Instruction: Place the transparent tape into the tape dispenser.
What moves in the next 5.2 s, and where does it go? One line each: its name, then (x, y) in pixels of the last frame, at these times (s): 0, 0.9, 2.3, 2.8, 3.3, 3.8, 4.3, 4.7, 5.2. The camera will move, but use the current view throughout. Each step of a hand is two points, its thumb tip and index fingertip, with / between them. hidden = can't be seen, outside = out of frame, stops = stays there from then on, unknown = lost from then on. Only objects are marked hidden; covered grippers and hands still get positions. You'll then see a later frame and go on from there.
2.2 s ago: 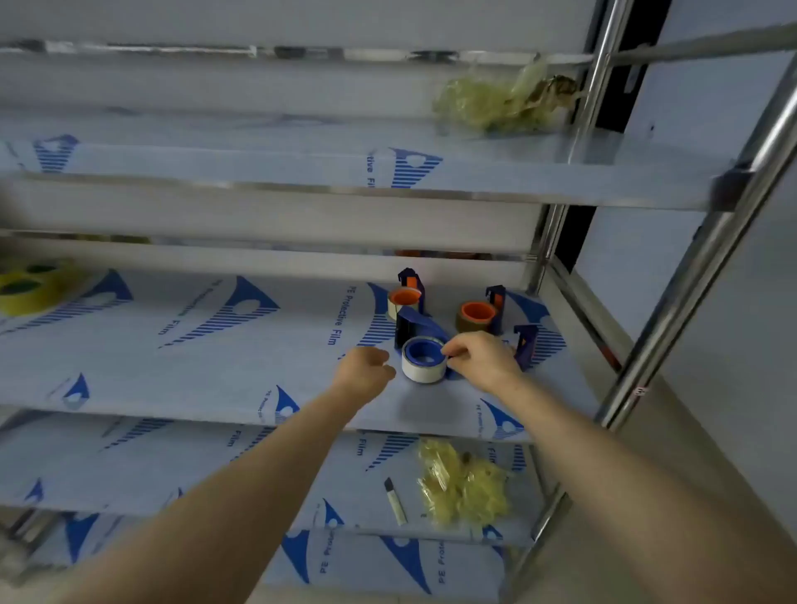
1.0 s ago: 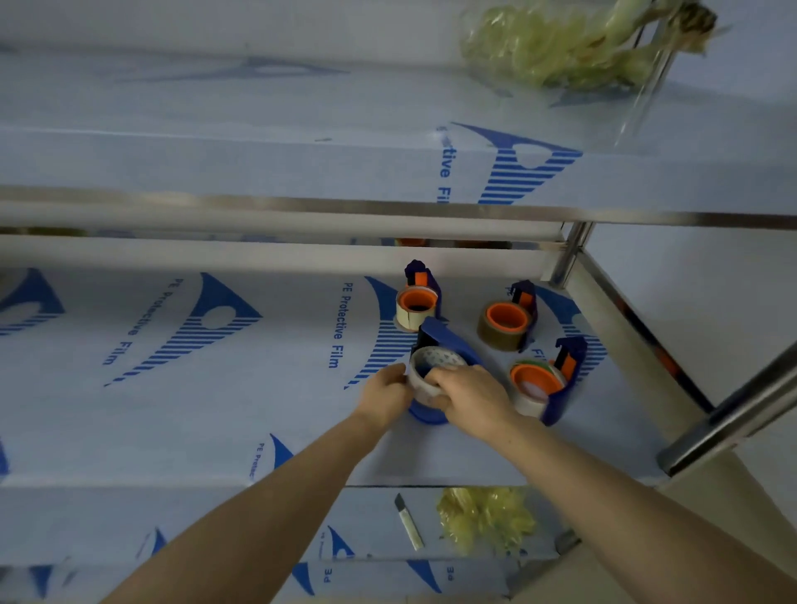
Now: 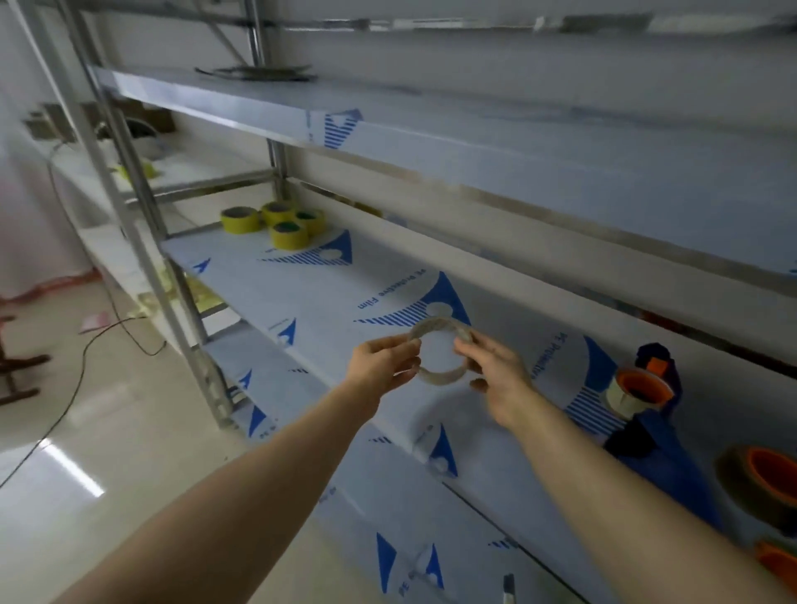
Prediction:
thin clear tape roll with patterned white core: (440, 350) (205, 271) (227, 244) (227, 244) (227, 244) (227, 244) hidden hidden hidden
large blue tape dispenser: (660, 461) (660, 461) (660, 461) (660, 461) (660, 461) (660, 461) (660, 461) (624, 463) (646, 474)
yellow tape roll with patterned white core: (240, 219) (240, 219) (234, 216) (244, 208) (258, 213) (315, 332) (500, 466) (685, 517) (759, 441)
left hand: (420, 347)/(421, 345) (164, 260)/(166, 258) (190, 204)/(200, 207) (191, 200)/(199, 204) (218, 199)/(216, 198) (286, 306)/(278, 310) (475, 422)/(479, 427) (602, 459)/(591, 459) (613, 433)/(609, 443)
right hand: (455, 344)/(455, 332) (207, 265)/(214, 264) (230, 218)/(232, 204) (237, 213)/(239, 207) (236, 225)/(247, 218) (281, 347)/(305, 337) (459, 485)/(499, 468) (652, 540)/(680, 521) (740, 490)/(767, 450)

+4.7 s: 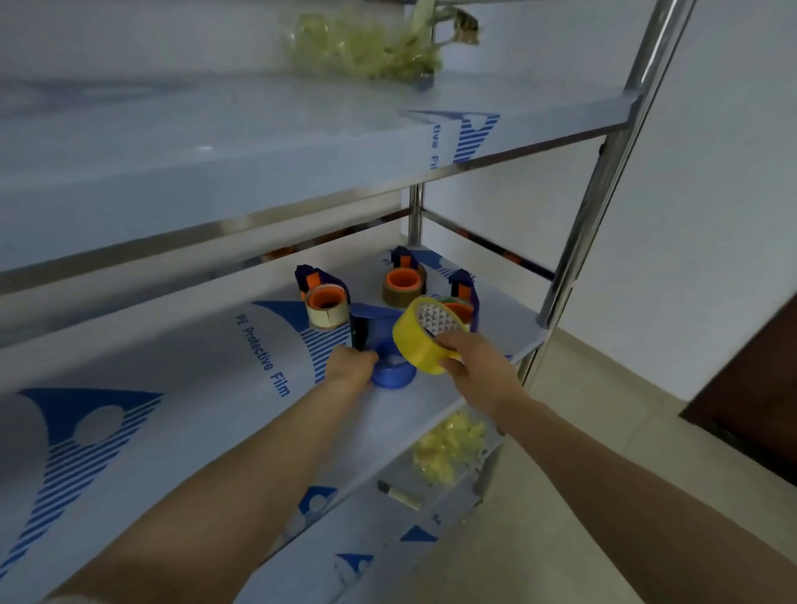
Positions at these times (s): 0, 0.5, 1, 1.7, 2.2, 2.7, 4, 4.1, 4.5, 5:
large blue tape dispenser: (380, 345) (387, 340) (382, 368) (361, 321) (358, 288) (368, 305) (382, 303) (387, 299) (398, 301) (389, 328)
yellow tape roll with patterned white core: (431, 334) (415, 261) (412, 285) (447, 280) (452, 277) (491, 293) (506, 290) (507, 291) (510, 290) (490, 317)
left hand: (374, 356)/(367, 364) (359, 337)/(360, 345) (348, 339)/(362, 345) (393, 345)/(381, 317) (408, 335)/(387, 304) (440, 299)/(428, 292) (476, 327)/(440, 290) (482, 326)/(436, 294) (483, 317)/(441, 315) (453, 348)/(427, 326)
right hand: (444, 358)/(436, 337) (423, 299)/(410, 272) (386, 316)/(382, 307) (414, 285)/(414, 288) (430, 289)/(412, 274) (451, 328)/(443, 311) (457, 290)/(465, 288) (455, 286)/(465, 290) (447, 283)/(454, 287) (437, 303)/(441, 312)

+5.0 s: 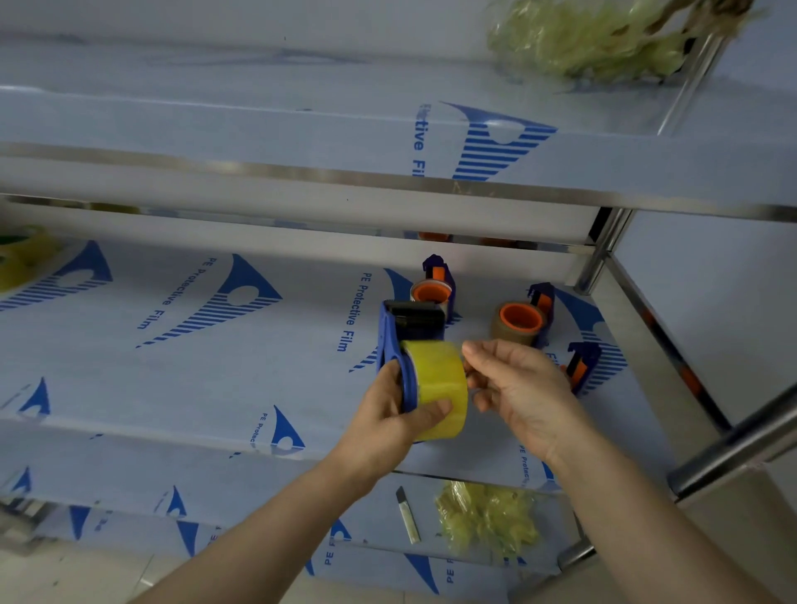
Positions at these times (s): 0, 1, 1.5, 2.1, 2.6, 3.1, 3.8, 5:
large blue tape dispenser: (405, 342) (426, 402) (409, 383) (418, 322) (430, 323) (439, 329) (437, 339) (419, 401)
yellow tape roll with patterned white core: (435, 387) (453, 401) (420, 374) (443, 365) (436, 379) (430, 382) (439, 389) (406, 427)
left hand: (447, 405)/(438, 365) (381, 331)/(439, 349) (436, 391)/(426, 352) (451, 393)/(442, 346) (467, 406)/(450, 375) (432, 380)/(447, 366) (453, 402)/(454, 376) (414, 399)/(403, 424)
right hand: (459, 348)/(455, 359) (486, 351)/(482, 370) (518, 328)/(506, 333) (459, 387)/(446, 346) (460, 365)/(433, 378) (451, 369)/(464, 340) (454, 339)/(454, 339) (451, 346)/(471, 347)

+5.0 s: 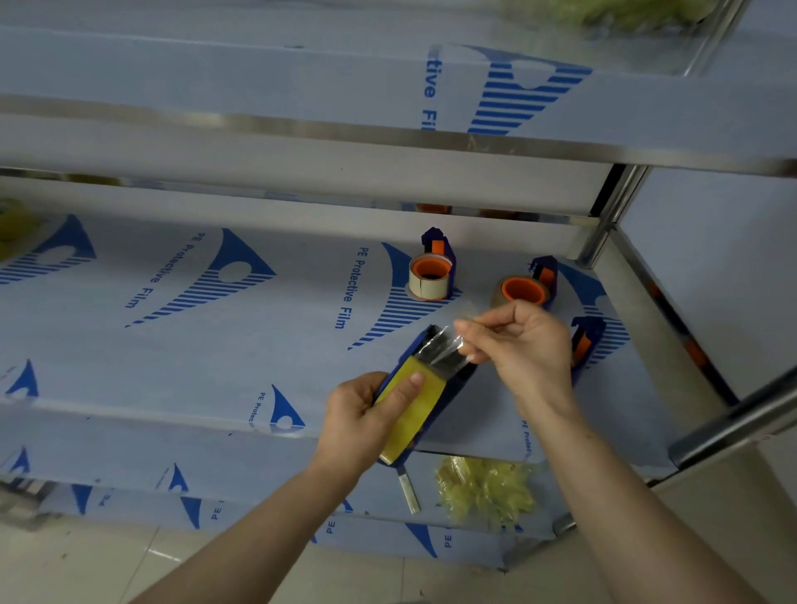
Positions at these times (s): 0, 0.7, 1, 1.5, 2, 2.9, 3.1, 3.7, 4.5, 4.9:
large blue tape dispenser: (423, 380) (409, 351) (414, 353) (418, 351) (434, 359) (440, 357) (437, 357) (433, 368) (425, 357) (431, 327)
yellow tape roll with patterned white core: (410, 406) (416, 400) (424, 403) (430, 405) (418, 404) (406, 388) (405, 385) (404, 376) (386, 376) (383, 359)
left hand: (418, 379)/(406, 403) (444, 393)/(393, 405) (455, 395)/(405, 403) (460, 396)/(410, 402) (448, 390)/(414, 410) (444, 404)/(419, 391) (436, 375)/(414, 388) (418, 344)/(410, 362) (392, 332)/(380, 364) (383, 322)/(371, 355)
right hand: (456, 322)/(477, 323) (455, 358)/(471, 361) (457, 347)/(470, 351) (462, 336)/(474, 341) (453, 305)/(466, 307) (474, 274)/(489, 276) (474, 270)/(489, 272) (465, 281)/(481, 283) (445, 309)/(438, 308) (451, 321)/(445, 324)

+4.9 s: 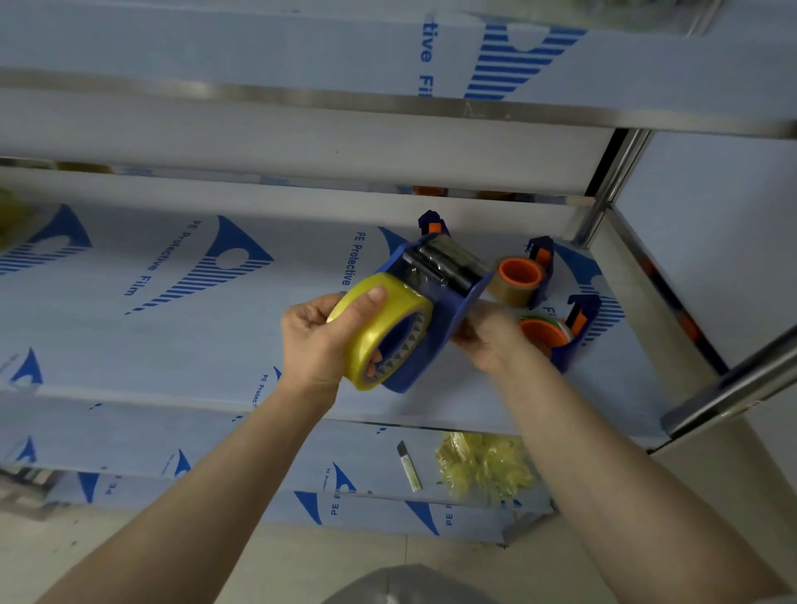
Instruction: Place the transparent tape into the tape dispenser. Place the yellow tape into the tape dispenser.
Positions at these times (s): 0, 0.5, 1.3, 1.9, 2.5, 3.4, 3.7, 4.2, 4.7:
large blue tape dispenser: (430, 299) (429, 327) (432, 332) (438, 331) (445, 338) (450, 313) (445, 306) (449, 304) (445, 308)
yellow tape roll with patterned white core: (384, 331) (393, 352) (395, 357) (404, 352) (418, 358) (435, 336) (435, 328) stops
left hand: (383, 295)/(371, 329) (402, 320)/(382, 349) (407, 326)/(391, 357) (416, 318)/(403, 346) (434, 320)/(416, 346) (401, 308)/(410, 325) (414, 322)/(404, 316) (428, 329)/(399, 314) (496, 333)/(495, 305)
right hand: (449, 299)/(444, 302) (443, 252)/(438, 267) (453, 269)/(451, 286) (459, 266)/(451, 285) (471, 275)/(463, 286) (452, 331)/(457, 332) (451, 324)/(462, 321) (452, 294)/(465, 311) (568, 282)/(560, 279)

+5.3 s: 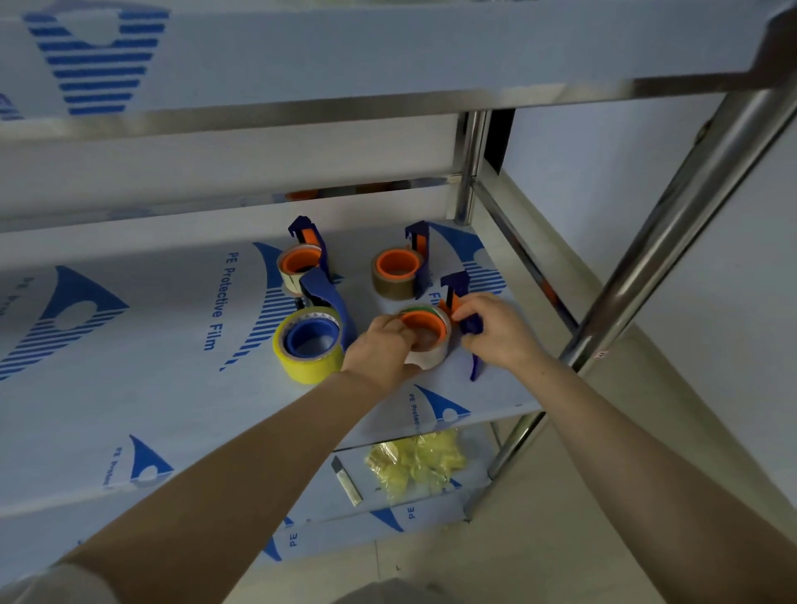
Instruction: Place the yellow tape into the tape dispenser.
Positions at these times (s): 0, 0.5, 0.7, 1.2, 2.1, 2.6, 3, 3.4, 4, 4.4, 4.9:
thin whitish tape roll with green core: (422, 336) (430, 339) (430, 327) (383, 289) outside outside outside outside outside outside outside
left hand: (418, 362)/(414, 331) (427, 353)/(437, 328) (429, 343)/(442, 319) (362, 282)/(369, 274) outside outside outside outside outside outside outside
right hand: (462, 340)/(451, 322) (475, 332)/(474, 311) (478, 329)/(481, 306) (441, 284)/(461, 262) outside outside outside outside outside outside outside

